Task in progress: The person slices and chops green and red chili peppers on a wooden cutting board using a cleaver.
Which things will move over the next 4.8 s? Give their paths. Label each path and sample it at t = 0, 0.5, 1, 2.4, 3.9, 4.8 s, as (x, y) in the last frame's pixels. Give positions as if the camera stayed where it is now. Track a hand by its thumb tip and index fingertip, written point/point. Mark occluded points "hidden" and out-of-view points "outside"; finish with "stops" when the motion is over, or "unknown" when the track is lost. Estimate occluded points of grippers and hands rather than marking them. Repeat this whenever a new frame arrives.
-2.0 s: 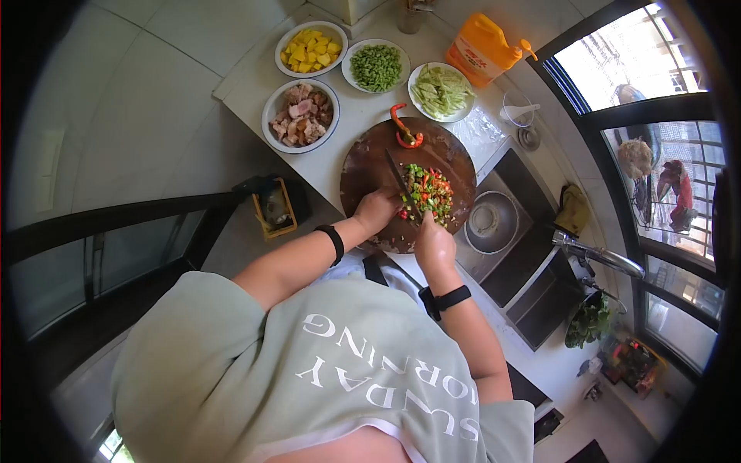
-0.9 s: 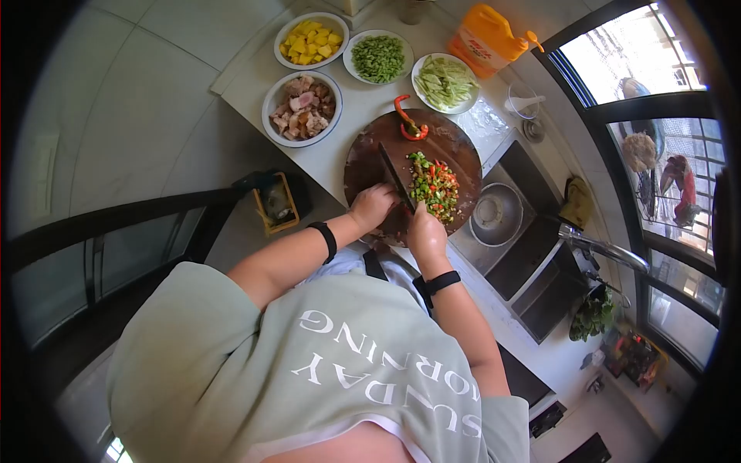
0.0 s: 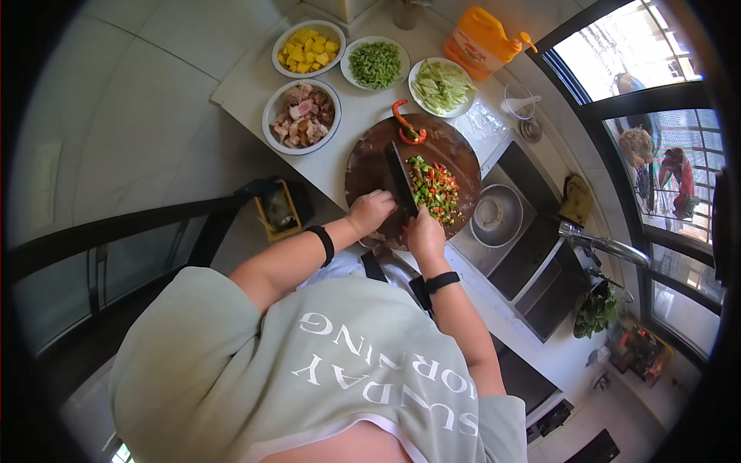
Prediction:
dark steel cleaver: (401, 179) (396, 193) (434, 190) (431, 185) (439, 186) (482, 179)
left hand: (391, 211)/(391, 208) (384, 218)/(384, 215) (413, 148)/(417, 161) (425, 131)/(418, 136) (418, 141)/(415, 151) (422, 152)/(424, 145)
right hand: (411, 223)/(418, 214) (412, 228)/(419, 220) (455, 223)/(460, 222) (452, 218)/(455, 214) (465, 208)/(464, 203) (491, 217)/(492, 209)

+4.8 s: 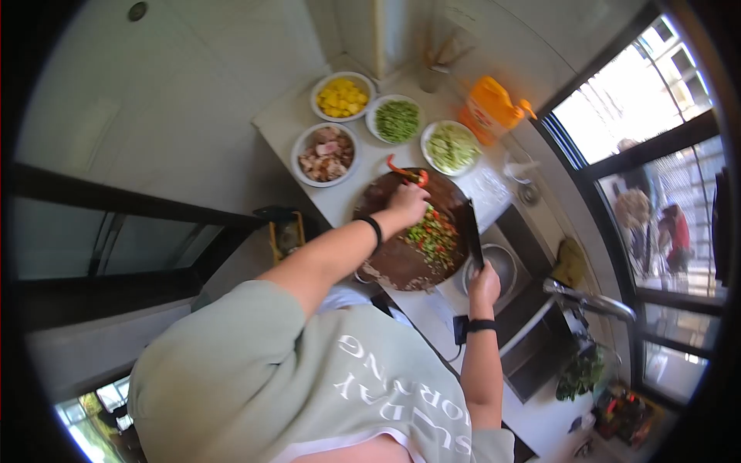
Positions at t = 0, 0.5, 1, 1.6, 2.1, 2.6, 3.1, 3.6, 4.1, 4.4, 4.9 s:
dark steel cleaver: (474, 233) (451, 226) (433, 200) (430, 223) (437, 214) (428, 232) (424, 227) (431, 227) (423, 229) (426, 226) (464, 228)
left hand: (424, 203)/(426, 197) (408, 178)/(413, 171) (410, 174)/(414, 181) (413, 183)/(412, 187) (417, 167)/(413, 172) (410, 189)/(413, 194) (403, 183)/(401, 186) (412, 173)/(408, 176) (403, 179)/(400, 182) (412, 175)/(408, 178) (400, 203)/(399, 196)
right hand: (478, 268)/(481, 262) (459, 262)/(460, 251) (466, 207)/(455, 201) (463, 237)/(462, 232) (468, 226)/(466, 222) (455, 246)/(451, 239) (451, 243)/(449, 241) (451, 245)/(451, 242) (445, 246)/(449, 240) (451, 242)/(451, 243) (474, 262)/(475, 256)

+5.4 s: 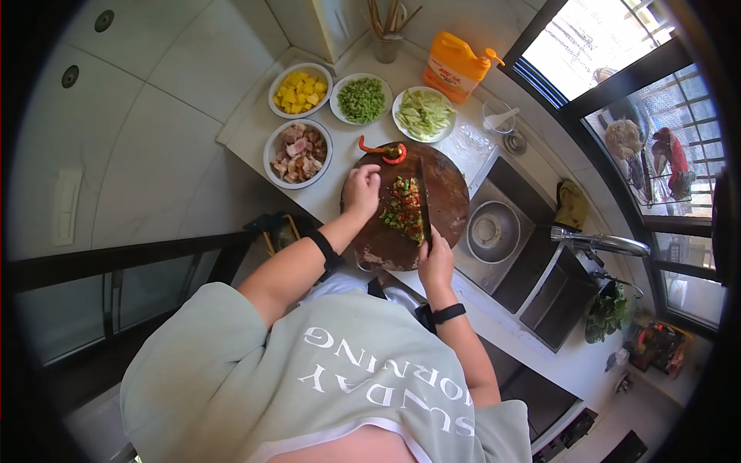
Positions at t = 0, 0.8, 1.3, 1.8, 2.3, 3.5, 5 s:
dark steel cleaver: (423, 203) (415, 217) (415, 210) (389, 206) (414, 213) (432, 206) (448, 173)
pile of chopped red and green chilies: (404, 208) (415, 206) (415, 206) (415, 206) (427, 206) (420, 211) (420, 211)
left hand: (375, 175)/(375, 169) (393, 169)/(390, 174) (382, 140)/(380, 135) (383, 158)/(383, 149) (382, 153)/(378, 154) (410, 148)/(406, 156) (406, 184)/(405, 181)
right hand: (427, 243)/(433, 225) (445, 235)/(449, 234) (445, 237)/(449, 233) (404, 239)/(407, 236) (426, 250)/(427, 244) (459, 217)/(460, 217) (478, 198)/(477, 199)

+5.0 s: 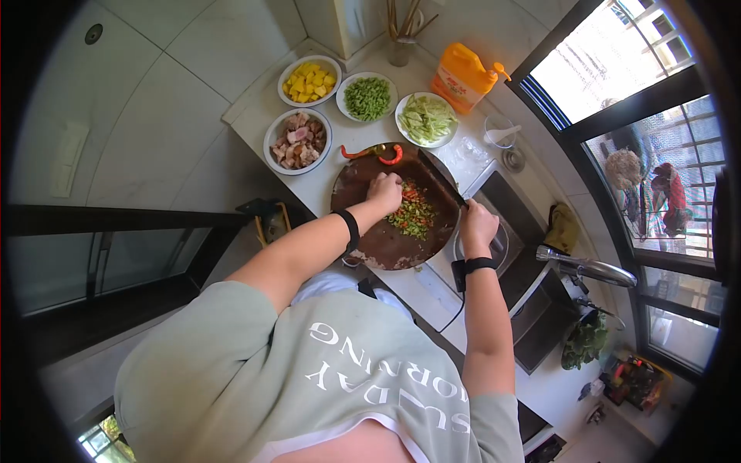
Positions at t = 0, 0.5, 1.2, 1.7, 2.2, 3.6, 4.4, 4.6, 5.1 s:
dark steel cleaver: (441, 179) (417, 204) (414, 203) (367, 198) (425, 209) (417, 206) (418, 210) (412, 210) (408, 200)
left hand: (399, 185)/(399, 182) (392, 158)/(398, 164) (394, 151)/(397, 157) (336, 138)/(345, 140) (375, 170)/(384, 161) (393, 156)/(393, 161) (396, 153)/(397, 158) (388, 159)/(385, 165) (379, 141)/(383, 148)
right hand: (467, 207)/(467, 209) (441, 223)/(444, 225) (439, 221)/(442, 218) (380, 231)/(383, 232) (428, 246)/(430, 247) (444, 224)/(443, 218) (439, 226)/(438, 222) stops

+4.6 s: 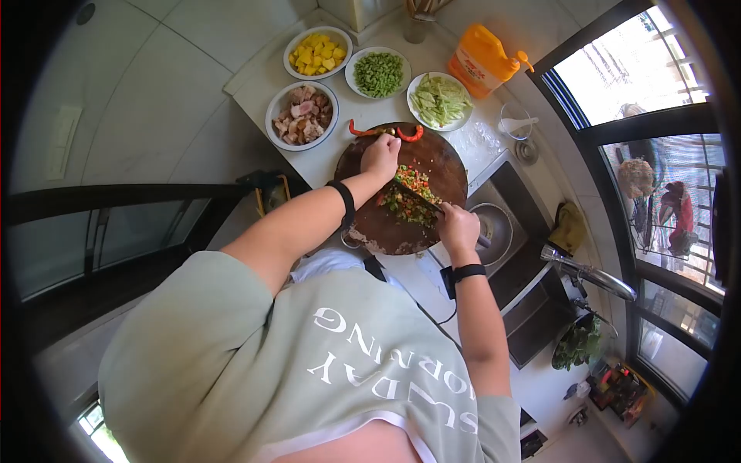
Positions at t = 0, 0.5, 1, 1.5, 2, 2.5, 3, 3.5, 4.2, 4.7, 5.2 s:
dark steel cleaver: (418, 196) (415, 186) (365, 194) (408, 212) (424, 202) (415, 193) (431, 186) (418, 198) (414, 194) (428, 187) (435, 186)
left hand: (396, 141)/(393, 146) (389, 121)/(392, 128) (335, 128)/(344, 130) (385, 168)/(390, 179) (406, 138)/(407, 147) (397, 140)/(395, 146) (415, 120)/(410, 128) (398, 137)/(400, 142) (393, 134)/(390, 137) (384, 115)/(383, 123) (395, 174)/(397, 172)
right hand: (440, 215)/(442, 212) (442, 220)/(444, 218) (383, 231)/(384, 227) (438, 235)/(437, 232) (441, 222)/(444, 215) (442, 222)/(444, 214) (450, 210)/(453, 207) (439, 215)/(442, 212) (435, 215)/(441, 211) (453, 218)/(456, 217) (432, 224)/(437, 216)

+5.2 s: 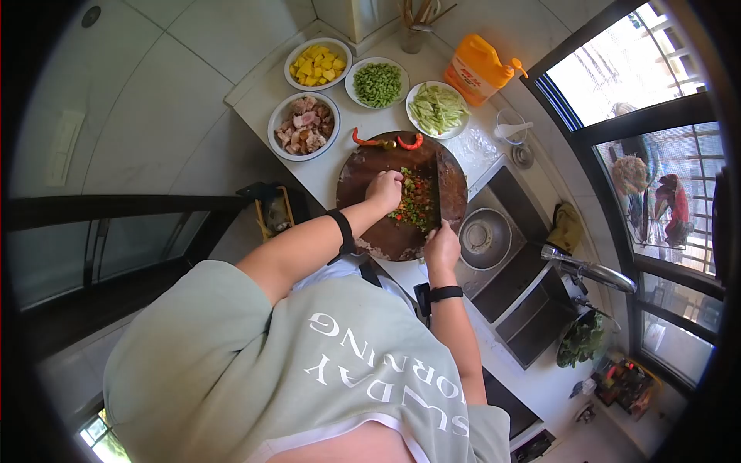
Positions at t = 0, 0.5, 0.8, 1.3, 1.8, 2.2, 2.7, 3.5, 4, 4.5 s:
dark steel cleaver: (437, 192) (389, 195) (458, 191) (488, 212) (431, 255) (418, 213) (422, 201) (440, 188) (426, 188) (423, 196)
left hand: (397, 181)/(399, 179) (348, 149)/(350, 145) (412, 253)/(416, 249) (430, 270)/(429, 265) (385, 184)/(392, 178) (399, 180)/(404, 190) (398, 152)/(393, 156) (376, 132)/(375, 141) (392, 162)/(394, 166) (388, 161)/(395, 147)
right hand: (435, 229)/(439, 221) (395, 232)/(398, 230) (456, 236)/(456, 232) (479, 256)/(477, 252) (454, 269)/(450, 263) (456, 223)/(452, 224) (450, 215)/(450, 218) (465, 209)/(465, 202) (460, 211)/(457, 208) (452, 212)/(450, 215)

